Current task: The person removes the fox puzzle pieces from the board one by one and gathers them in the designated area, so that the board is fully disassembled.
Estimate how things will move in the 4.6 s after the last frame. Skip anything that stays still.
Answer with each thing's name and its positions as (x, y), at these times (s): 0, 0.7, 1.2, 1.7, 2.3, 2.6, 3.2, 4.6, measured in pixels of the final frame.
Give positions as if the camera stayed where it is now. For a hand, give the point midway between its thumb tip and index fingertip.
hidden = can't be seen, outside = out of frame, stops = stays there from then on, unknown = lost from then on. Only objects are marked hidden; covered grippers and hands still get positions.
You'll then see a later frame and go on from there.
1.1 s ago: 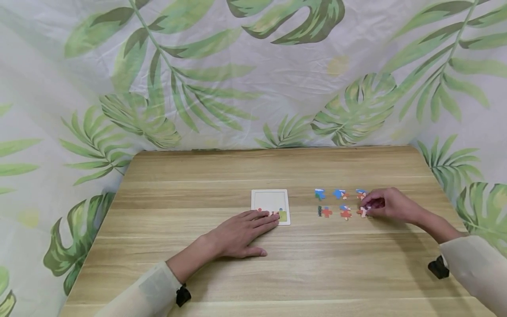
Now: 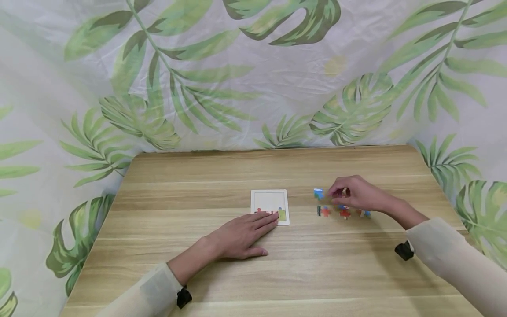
right hand: (319, 199) (284, 196) (268, 198) (256, 203) (253, 208) stops

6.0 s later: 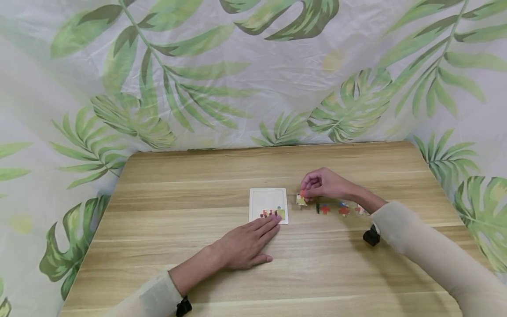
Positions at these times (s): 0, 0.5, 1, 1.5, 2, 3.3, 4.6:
red and pale yellow puzzle piece: (302, 199) (320, 203) (326, 213) (325, 223) (325, 228) stops
right hand: (292, 193) (311, 197) (316, 208) (316, 216) (315, 222) (297, 211) (269, 200)

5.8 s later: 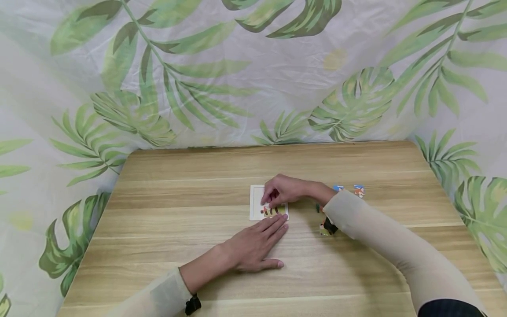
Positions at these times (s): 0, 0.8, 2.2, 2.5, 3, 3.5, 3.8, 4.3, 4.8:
yellow puzzle piece with dark fox legs: (269, 211) (269, 211) (269, 210) (271, 206) (286, 203) (315, 208) (330, 214) (344, 226) (347, 231)
right hand: (257, 206) (258, 208) (257, 206) (260, 201) (276, 198) (301, 203) (316, 209) (333, 220) (334, 226)

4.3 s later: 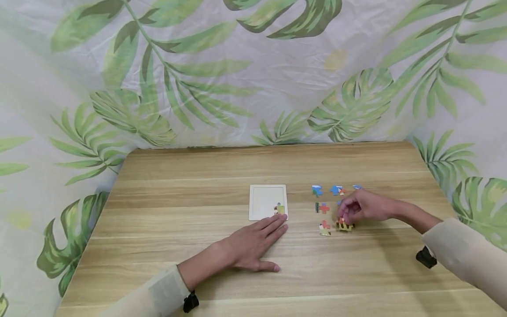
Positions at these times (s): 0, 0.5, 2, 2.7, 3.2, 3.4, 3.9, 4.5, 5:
right hand: (332, 220) (333, 226) (311, 213) (281, 203) (273, 202) (273, 202) (271, 205) stops

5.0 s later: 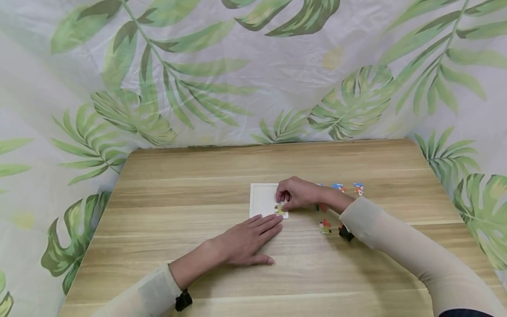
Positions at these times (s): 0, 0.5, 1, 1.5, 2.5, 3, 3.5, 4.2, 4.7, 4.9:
yellow-green corner puzzle piece: (280, 210) (279, 209) (279, 209) (280, 210) (279, 210) (279, 210) (279, 210) (287, 208) (318, 210) (333, 214)
right hand: (271, 205) (271, 205) (270, 205) (269, 204) (269, 205) (270, 204) (270, 204) (278, 201) (307, 203) (322, 207)

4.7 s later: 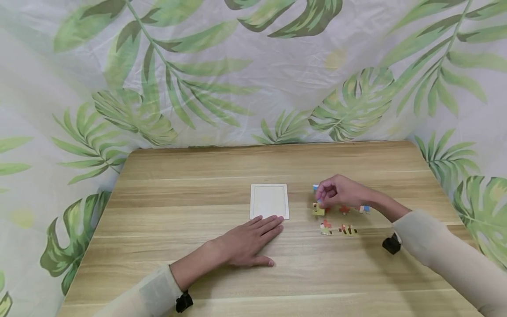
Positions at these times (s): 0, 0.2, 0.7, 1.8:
yellow-green corner puzzle piece: (319, 210) (334, 215) (362, 225) (371, 231)
right hand: (308, 204) (323, 208) (349, 218) (357, 224)

